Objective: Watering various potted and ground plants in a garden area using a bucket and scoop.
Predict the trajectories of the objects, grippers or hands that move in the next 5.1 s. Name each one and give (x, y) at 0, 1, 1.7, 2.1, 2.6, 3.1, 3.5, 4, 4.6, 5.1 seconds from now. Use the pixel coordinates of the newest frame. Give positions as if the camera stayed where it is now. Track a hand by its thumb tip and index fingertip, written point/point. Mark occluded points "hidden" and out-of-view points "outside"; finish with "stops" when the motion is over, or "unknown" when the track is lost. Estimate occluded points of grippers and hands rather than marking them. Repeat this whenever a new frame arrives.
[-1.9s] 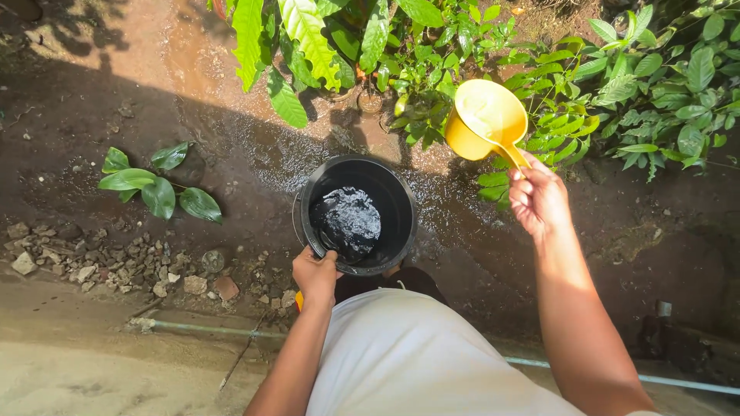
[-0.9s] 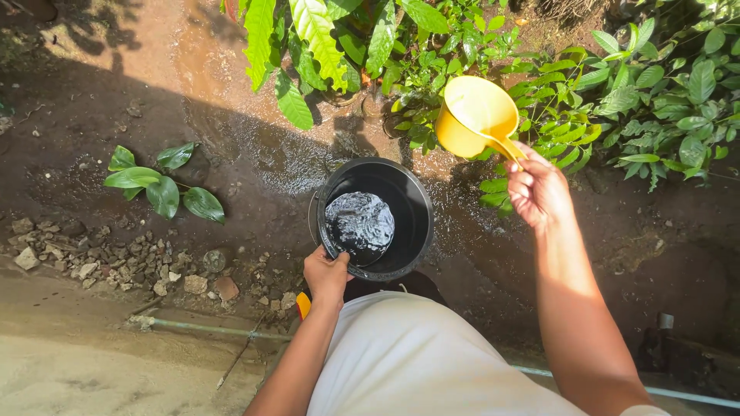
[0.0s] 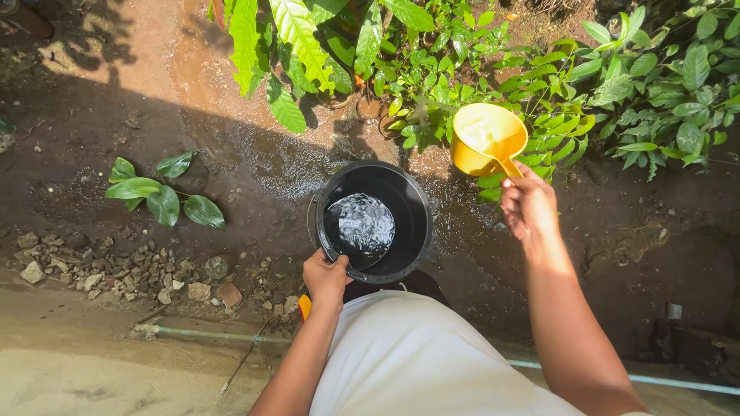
black plastic bucket: (372, 223) (382, 221) (385, 220) (385, 221) (380, 216) (385, 215) (375, 207) (337, 223) (339, 223) (352, 223)
yellow plastic water scoop: (489, 140) (519, 106) (508, 157) (547, 69) (457, 158) (375, 201) (365, 219) (389, 176) (401, 97) (435, 188)
left hand: (346, 255)/(346, 247) (355, 256)/(354, 246) (357, 252)/(357, 243) (357, 253)/(356, 243) (352, 246)/(352, 240) (352, 229)/(347, 212) (338, 230)/(334, 212) (311, 246)/(306, 234) (311, 249)/(304, 233) (324, 247)/(319, 230)
right hand: (511, 177)/(506, 160) (520, 147)/(522, 129) (514, 182)/(517, 168) (543, 122)/(555, 100) (525, 218)/(512, 187) (425, 237)/(403, 221) (417, 246)/(396, 229) (432, 193)/(417, 177) (439, 133)/(429, 116) (467, 182)/(458, 180)

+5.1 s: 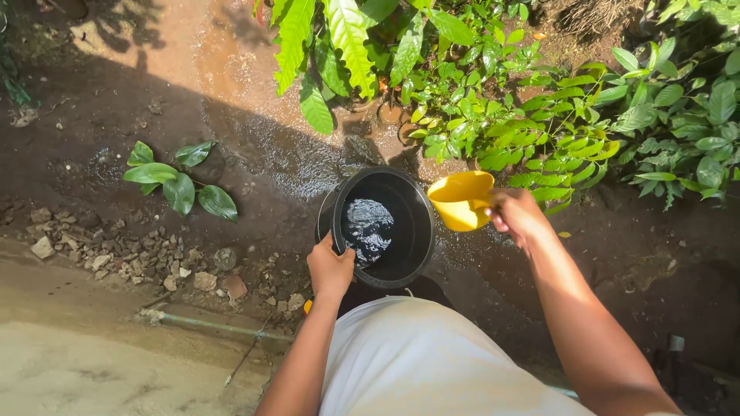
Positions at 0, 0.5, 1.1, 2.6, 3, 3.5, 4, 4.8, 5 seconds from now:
black plastic bucket: (379, 228) (385, 229) (396, 231) (432, 217) (441, 207) (439, 222) (419, 220) (438, 219) (439, 220)
yellow plastic water scoop: (462, 200) (463, 111) (487, 221) (433, 198) (430, 194) (456, 217) (530, 117) (522, 213) (525, 163)
left hand: (350, 249)/(345, 231) (352, 252)/(349, 234) (364, 250)/(359, 232) (408, 208)/(408, 179) (419, 196)/(421, 162) (404, 216)/(400, 195) (392, 226)/(386, 206) (407, 225)/(401, 202) (408, 228)/(400, 207)
right hand: (495, 197)/(486, 194) (487, 138)/(479, 125) (520, 225)/(511, 213) (485, 248)/(465, 221) (468, 248)/(453, 219) (505, 262)/(489, 246) (551, 134)/(541, 138) (556, 214)/(545, 212) (550, 167)/(541, 175)

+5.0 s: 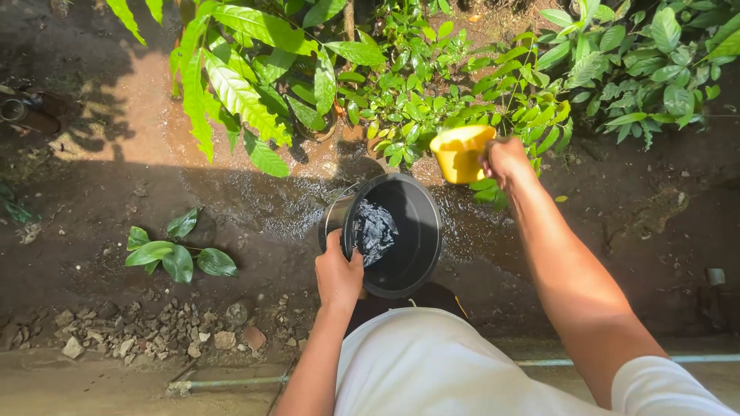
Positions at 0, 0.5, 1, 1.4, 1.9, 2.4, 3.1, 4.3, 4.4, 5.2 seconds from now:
black plastic bucket: (385, 236) (384, 234) (387, 236) (384, 240) (391, 217) (380, 149) (371, 110) (365, 229) (368, 230) (386, 227)
yellow plastic water scoop: (464, 154) (479, 137) (472, 207) (485, 125) (474, 207) (415, 211) (400, 204) (431, 116) (432, 105) (468, 191)
left hand: (357, 252)/(345, 233) (356, 249)/(344, 234) (359, 251)/(346, 239) (359, 257)/(343, 246) (363, 239)/(351, 233) (352, 220)/(344, 217) (337, 209)/(328, 203) (333, 269)/(322, 271) (334, 269)/(325, 270) (351, 258)/(342, 257)
right hand: (488, 150)/(482, 161) (516, 175)/(512, 153) (494, 186)/(488, 192) (505, 156)/(498, 145) (502, 252)/(490, 239) (443, 257)/(437, 246) (436, 258)/(428, 241) (450, 134)/(446, 134) (451, 127)/(446, 124) (495, 198)/(490, 196)

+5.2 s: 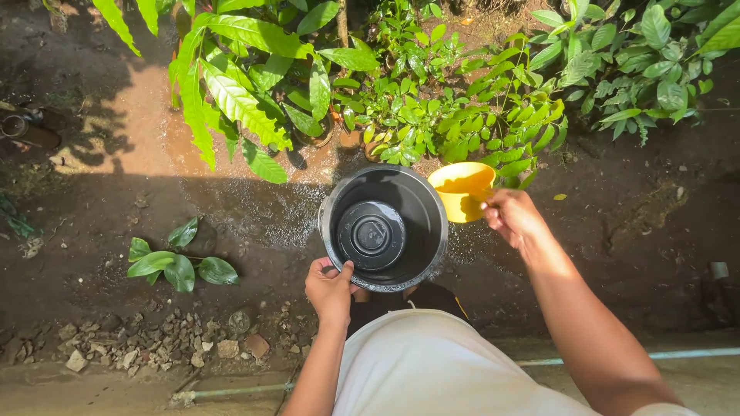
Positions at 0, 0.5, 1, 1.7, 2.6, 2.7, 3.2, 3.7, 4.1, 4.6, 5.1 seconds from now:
black plastic bucket: (383, 229) (396, 225) (410, 222) (408, 221) (416, 222) (413, 218) (421, 221) (416, 224) (415, 220) (412, 222) (350, 235)
yellow plastic water scoop: (464, 191) (491, 117) (491, 208) (500, 119) (497, 147) (502, 136) (498, 215) (494, 147) (501, 178) (487, 188) (435, 151)
left hand: (349, 261)/(340, 260) (359, 258)/(350, 255) (372, 252)/(363, 249) (370, 252)/(360, 250) (378, 252)/(369, 249) (376, 252)/(366, 249) (383, 250)/(374, 247) (378, 256)/(368, 253) (379, 252)/(369, 249) (378, 259)/(368, 257) (327, 277)/(317, 280)
right hand: (491, 197)/(486, 196) (504, 155)/(501, 138) (514, 226)/(505, 215) (516, 158)/(510, 139) (509, 166)/(507, 162) (515, 165)/(512, 154) (518, 229)/(513, 221) (509, 163)/(507, 158) (525, 215)/(519, 197) (507, 177)/(504, 183) (457, 149)/(451, 152)

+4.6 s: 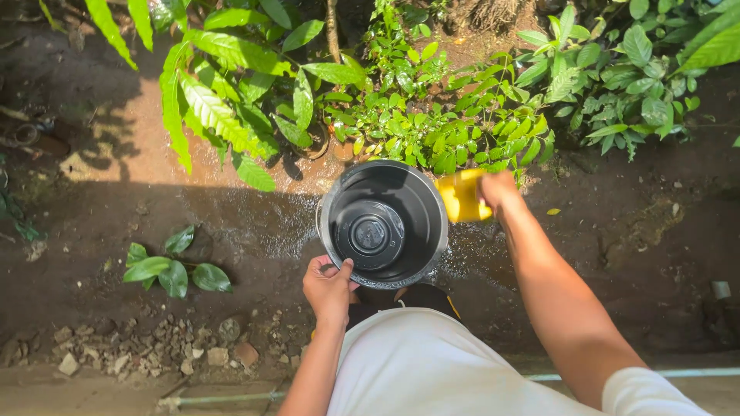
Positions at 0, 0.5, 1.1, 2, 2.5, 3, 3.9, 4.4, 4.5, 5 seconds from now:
black plastic bucket: (383, 224) (323, 236) (137, 303) (30, 181) outside outside outside outside outside outside
yellow plastic water scoop: (464, 195) (408, 157) (206, 230) (3, 192) outside outside outside outside outside outside
left hand: (348, 260)/(339, 258) (299, 276)/(290, 280) (126, 345)/(115, 352) (23, 228)/(16, 233) outside outside outside outside outside outside
right hand: (483, 184)/(480, 190) (428, 155)/(424, 158) (241, 276)/(238, 268) (50, 199)/(59, 184) outside outside outside outside outside outside

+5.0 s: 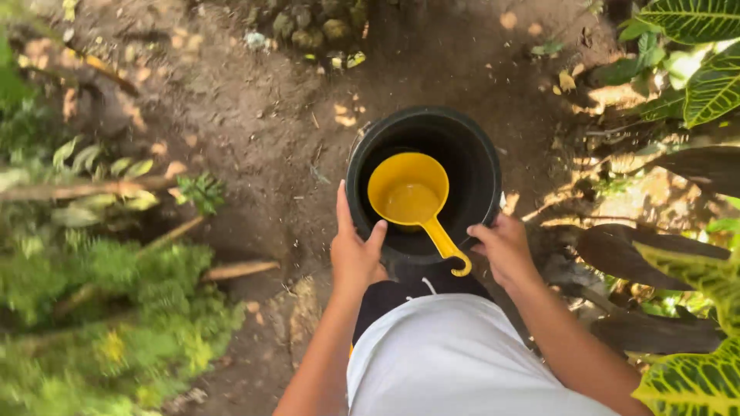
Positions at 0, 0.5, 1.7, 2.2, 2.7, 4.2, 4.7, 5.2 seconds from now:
black plastic bucket: (423, 185) outside outside outside outside outside outside outside
yellow plastic water scoop: (409, 191) outside outside outside outside outside outside outside
left hand: (380, 222)/(337, 182) (432, 22)/outside outside outside outside outside outside outside
right hand: (469, 227)/(471, 219) (521, 41)/(523, 38) unknown

